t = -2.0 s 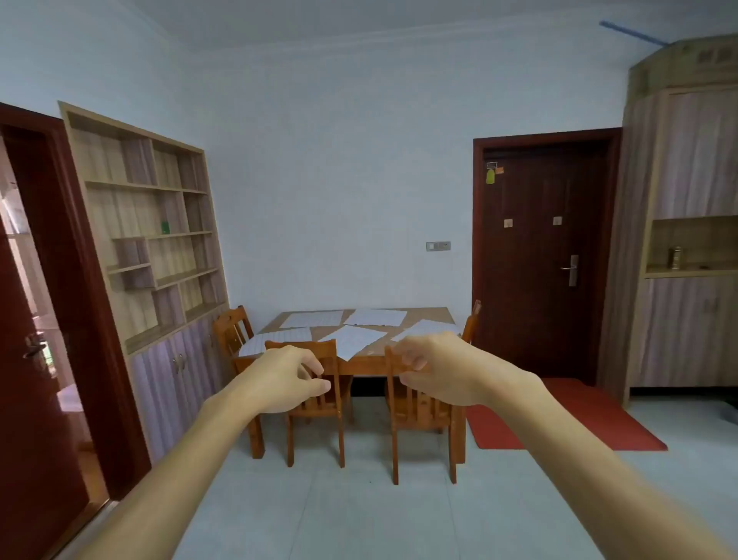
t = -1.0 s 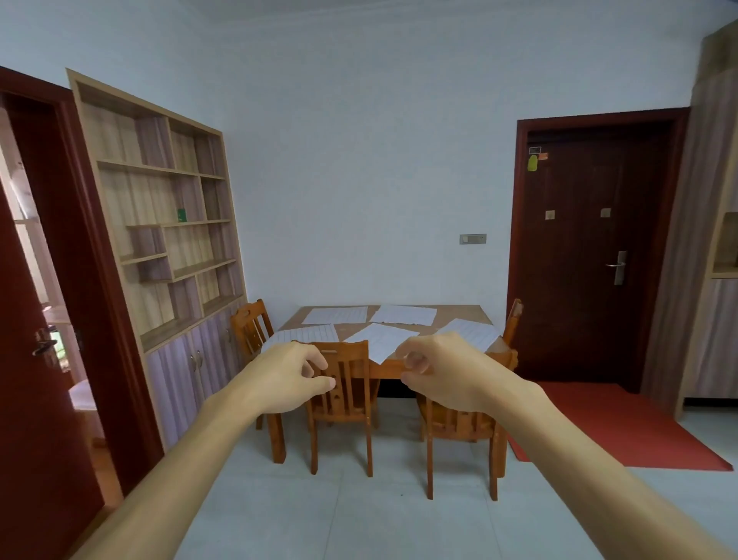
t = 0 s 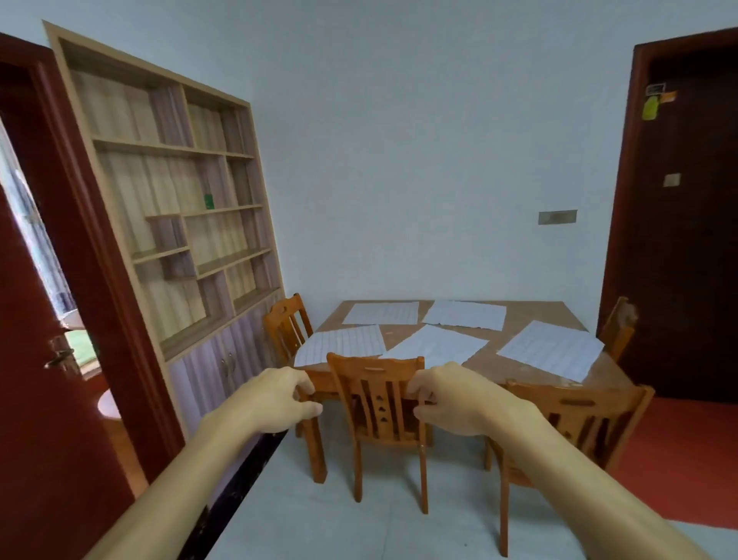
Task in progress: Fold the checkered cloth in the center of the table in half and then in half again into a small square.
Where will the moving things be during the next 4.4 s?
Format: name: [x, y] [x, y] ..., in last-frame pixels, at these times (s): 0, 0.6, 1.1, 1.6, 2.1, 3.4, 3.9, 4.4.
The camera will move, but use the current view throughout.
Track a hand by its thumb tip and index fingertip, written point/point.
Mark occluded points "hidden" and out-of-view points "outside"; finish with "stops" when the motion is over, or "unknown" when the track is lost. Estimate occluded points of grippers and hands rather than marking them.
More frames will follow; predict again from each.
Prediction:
left hand: [325, 405]/[316, 390] [385, 351]/[380, 345] [382, 315]/[378, 312] [370, 304]/[367, 303] [379, 282]/[374, 283] [400, 327]/[401, 329] [396, 364]/[408, 355] [398, 364]/[401, 362]
right hand: [420, 404]/[416, 396] [458, 355]/[447, 342] [433, 316]/[429, 307] [400, 296]/[396, 290] [404, 278]/[400, 274] [421, 329]/[421, 327] [414, 365]/[421, 355] [414, 368]/[422, 356]

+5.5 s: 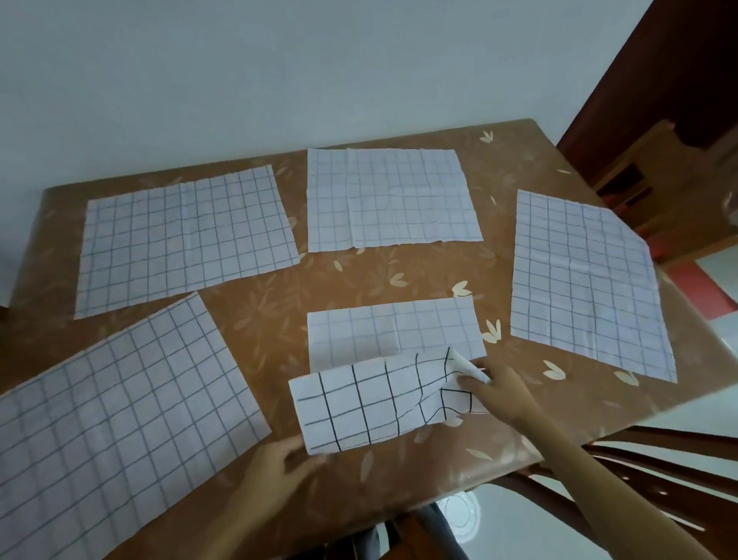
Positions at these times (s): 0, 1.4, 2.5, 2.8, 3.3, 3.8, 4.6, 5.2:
white checkered cloth: [392, 372] [407, 361] [414, 375] [412, 377] [402, 377] [400, 375] [391, 366] [393, 380]
left hand: [330, 461]/[333, 443] [345, 411]/[335, 406] [350, 426]/[337, 414] [354, 432]/[337, 411] [428, 428]/[429, 414] [438, 465]/[442, 446] [431, 422]/[431, 410] [383, 428]/[388, 431]
right hand: [460, 377]/[463, 370] [488, 383]/[493, 379] [512, 379]/[516, 374] [512, 380]/[516, 373] [503, 393]/[515, 396] [478, 422]/[479, 426] [452, 412]/[448, 412] [474, 401]/[462, 386]

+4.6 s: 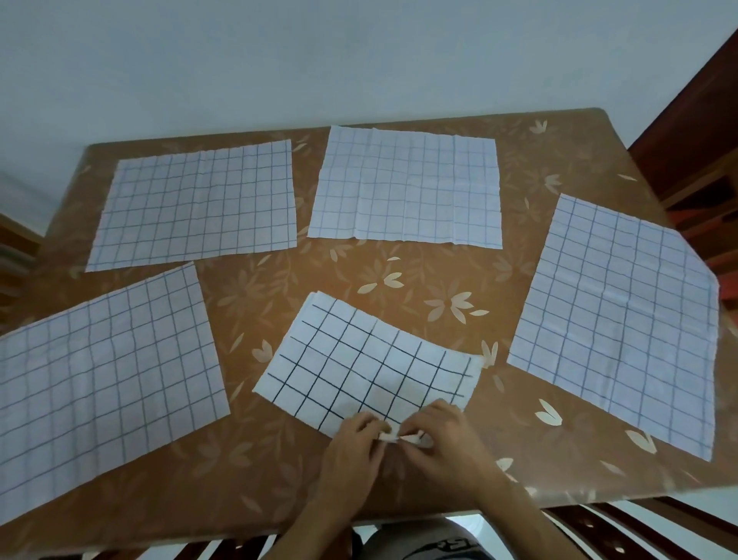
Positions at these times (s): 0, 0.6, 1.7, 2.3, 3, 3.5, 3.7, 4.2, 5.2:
white checkered cloth: [367, 369] [360, 386] [375, 399] [379, 402] [378, 398] [379, 401] [377, 400] [381, 401] [384, 391]
left hand: [387, 440]/[392, 427] [333, 436]/[337, 441] [314, 422]/[312, 414] [318, 415]/[315, 422] [364, 434]/[365, 393] [348, 426]/[332, 386] [334, 397]/[318, 377] [329, 406]/[325, 416] [337, 426]/[350, 421]
right hand: [401, 439]/[399, 437] [424, 434]/[420, 413] [431, 436]/[431, 429] [431, 421]/[439, 434] [373, 431]/[377, 394] [412, 425]/[419, 388] [412, 424]/[414, 385] [365, 458]/[362, 405] [433, 431]/[415, 411]

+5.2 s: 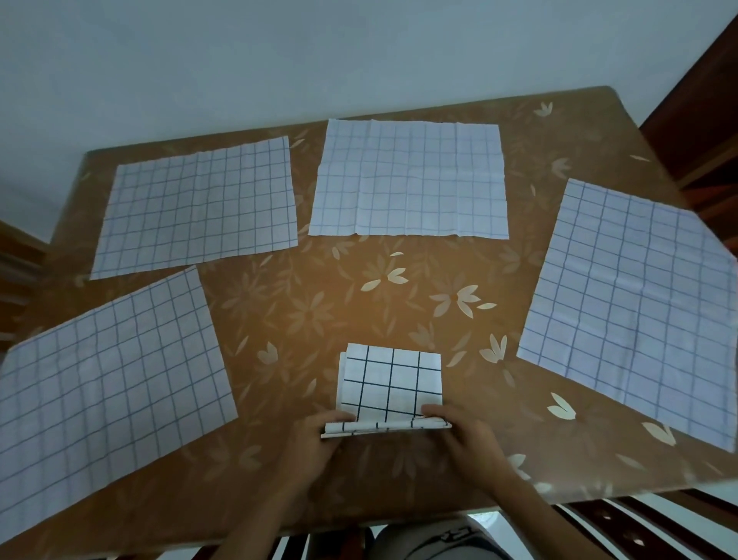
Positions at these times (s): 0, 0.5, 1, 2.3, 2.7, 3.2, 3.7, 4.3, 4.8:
left hand: [344, 427]/[357, 422] [351, 421]/[350, 427] [349, 413]/[345, 425] [399, 404]/[386, 366] [388, 404]/[374, 360] [388, 407]/[375, 359] [373, 451]/[387, 409] [361, 425]/[379, 413] [365, 406]/[367, 406]
right hand: [441, 429]/[422, 410] [441, 405]/[434, 408] [444, 400]/[440, 401] [398, 408]/[404, 372] [420, 401]/[432, 369] [423, 377]/[432, 352] [426, 415]/[424, 397] [430, 419]/[413, 391] [420, 390]/[424, 403]

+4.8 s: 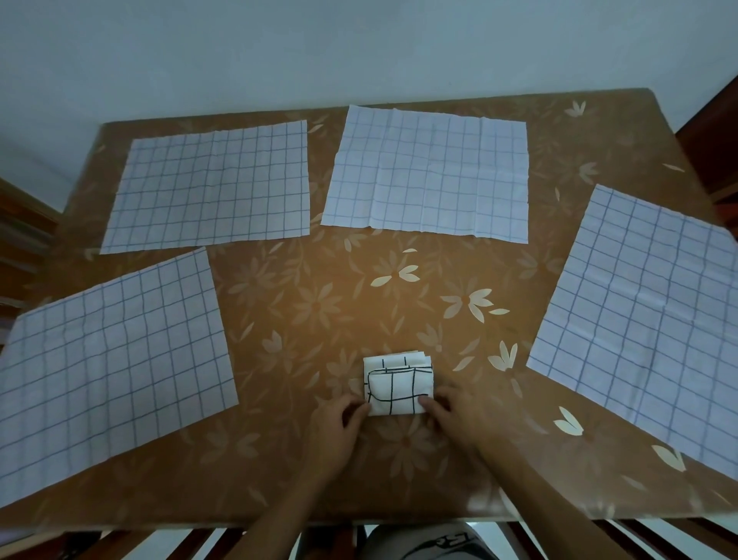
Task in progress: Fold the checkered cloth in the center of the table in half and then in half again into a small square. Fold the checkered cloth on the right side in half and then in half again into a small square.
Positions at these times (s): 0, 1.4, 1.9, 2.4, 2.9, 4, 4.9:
left hand: [367, 405]/[369, 404] [391, 410]/[388, 371] [391, 402]/[376, 362] [369, 402]/[365, 383] [364, 399]/[360, 381] [404, 477]/[409, 477] [565, 432]/[565, 428]
right hand: [424, 394]/[428, 407] [394, 401]/[396, 365] [400, 393]/[409, 358] [416, 397]/[419, 374] [424, 401]/[422, 381] [507, 503]/[502, 483] [683, 473]/[671, 456]

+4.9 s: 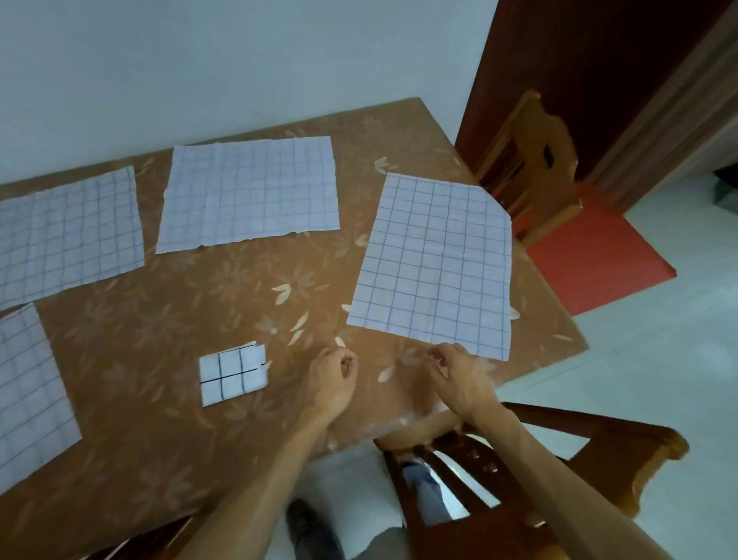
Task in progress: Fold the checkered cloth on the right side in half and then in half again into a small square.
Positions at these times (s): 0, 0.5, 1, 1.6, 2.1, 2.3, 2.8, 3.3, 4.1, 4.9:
white checkered cloth: [436, 263] [435, 262] [428, 274] [439, 329] [410, 372] [405, 377] [402, 352] [404, 351] [400, 349] [403, 344]
left hand: [351, 361]/[355, 359] [381, 313]/[370, 310] [376, 357]/[381, 360] [379, 415]/[388, 392] [337, 481]/[349, 476] [321, 485]/[325, 485] [329, 361]/[320, 385] [338, 331]/[313, 318] [415, 381]/[396, 354] [355, 443]/[348, 413]
right hand: [431, 362]/[429, 354] [492, 346]/[510, 330] [475, 348]/[487, 354] [504, 411]/[495, 387] [541, 431]/[510, 426] [538, 438]/[510, 425] [494, 329]/[490, 331] [458, 290]/[463, 293] [430, 374]/[421, 346] [420, 411]/[411, 409]

